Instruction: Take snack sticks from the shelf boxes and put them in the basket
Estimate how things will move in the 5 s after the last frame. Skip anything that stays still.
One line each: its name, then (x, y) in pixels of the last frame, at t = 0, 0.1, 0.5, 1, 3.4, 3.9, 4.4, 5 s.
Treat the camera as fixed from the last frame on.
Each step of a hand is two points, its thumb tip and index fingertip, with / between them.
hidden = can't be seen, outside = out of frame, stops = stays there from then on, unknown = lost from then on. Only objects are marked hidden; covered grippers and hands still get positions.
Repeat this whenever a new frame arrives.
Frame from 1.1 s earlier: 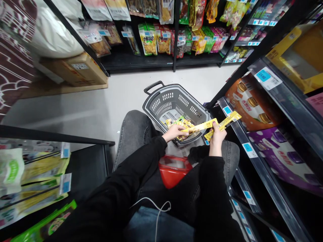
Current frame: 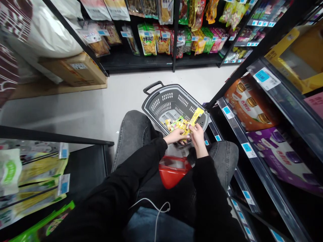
yellow snack stick: (193, 121) (193, 121) (197, 131) (199, 128) hidden hidden hidden hidden
left hand: (193, 138)/(189, 139) (192, 138)/(189, 139) (191, 145)/(190, 145) (191, 137)/(188, 138) unknown
right hand: (189, 125)/(191, 125) (188, 126)/(192, 126) (207, 122)/(208, 123) (214, 120)/(208, 119) unknown

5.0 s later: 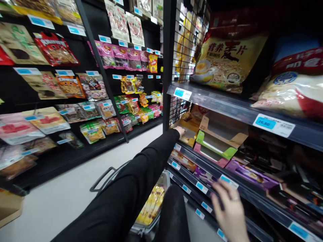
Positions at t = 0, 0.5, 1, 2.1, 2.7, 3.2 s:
yellow snack stick: hidden hidden (163, 149) outside (151, 200) hidden
left hand: (186, 134)/(186, 132) (188, 130)/(188, 129) (171, 144)/(168, 144) outside (135, 227)/(134, 217) (134, 236)/(137, 227)

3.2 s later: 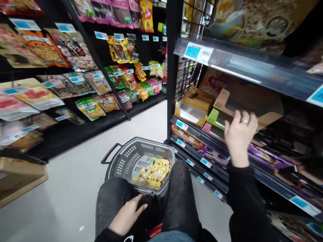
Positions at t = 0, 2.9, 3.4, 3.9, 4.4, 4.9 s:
brown cardboard display tray: (246, 106) (199, 97) stops
black snack stick: hidden (320, 163) (208, 202) (198, 200) (182, 206) (184, 199)
left hand: (145, 204)/(147, 196) (179, 197)/(182, 190) (217, 200)/(215, 178) (201, 200)/(201, 189) (187, 193)/(179, 205) (180, 227)/(179, 218)
right hand: (225, 123)/(231, 113) outside (231, 185)/(232, 183) (205, 177)/(205, 180) (186, 187)/(188, 182) (189, 170)/(190, 174)

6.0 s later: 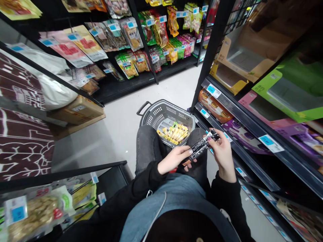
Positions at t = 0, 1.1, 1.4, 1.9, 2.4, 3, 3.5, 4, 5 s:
black snack stick: (200, 147) (189, 143) (188, 139) (190, 139) (189, 140) (189, 142) (189, 143) (193, 148) (176, 156)
left hand: (196, 151)/(194, 157) (186, 156)/(188, 154) (188, 155)/(187, 155) (187, 151)/(187, 151) (192, 158)/(189, 153) (184, 154)/(183, 153) (181, 155)/(178, 155) (185, 162)/(184, 161) (163, 160)/(164, 144)
right hand: (208, 138)/(210, 130) (192, 142)/(195, 136) (187, 148)/(186, 141) (188, 146)/(187, 139) (189, 146)/(189, 139) (188, 146)/(193, 139) (188, 145)/(195, 140) (206, 138)/(207, 138) (197, 155)/(197, 148)

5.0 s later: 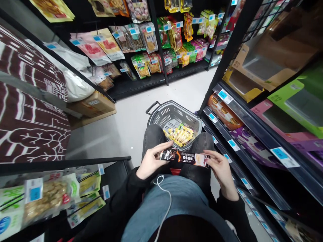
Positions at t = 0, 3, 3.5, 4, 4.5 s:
black snack stick: (184, 157) (172, 136) stops
black snack stick: hidden outside (233, 142) (227, 154) (221, 159)
left hand: (170, 160)/(173, 144) (202, 155)/(203, 151) (228, 161)/(224, 160) (220, 169)/(217, 171) (213, 181)/(214, 179)
right hand: (205, 159)/(204, 152) outside (219, 144)/(228, 134) (235, 141)/(233, 141) (245, 135)/(244, 149)

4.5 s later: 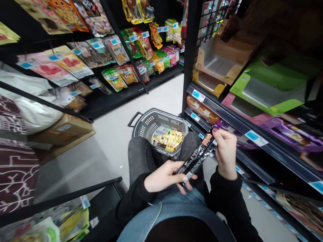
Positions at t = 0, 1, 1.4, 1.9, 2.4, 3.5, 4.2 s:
black snack stick: (197, 157) (189, 151) (185, 156) (184, 153) (187, 147) (180, 150) (179, 160)
left hand: (192, 180)/(196, 177) (185, 164)/(182, 164) (188, 175)/(189, 163) (191, 162)/(190, 156) (182, 167)/(182, 161) (186, 155)/(180, 160) (171, 188)/(179, 165)
right hand: (213, 129)/(217, 142) (205, 135)/(205, 136) (196, 137)/(195, 136) (193, 137)/(193, 134) (202, 129)/(203, 127) (181, 147)/(180, 150) (186, 137)/(185, 140)

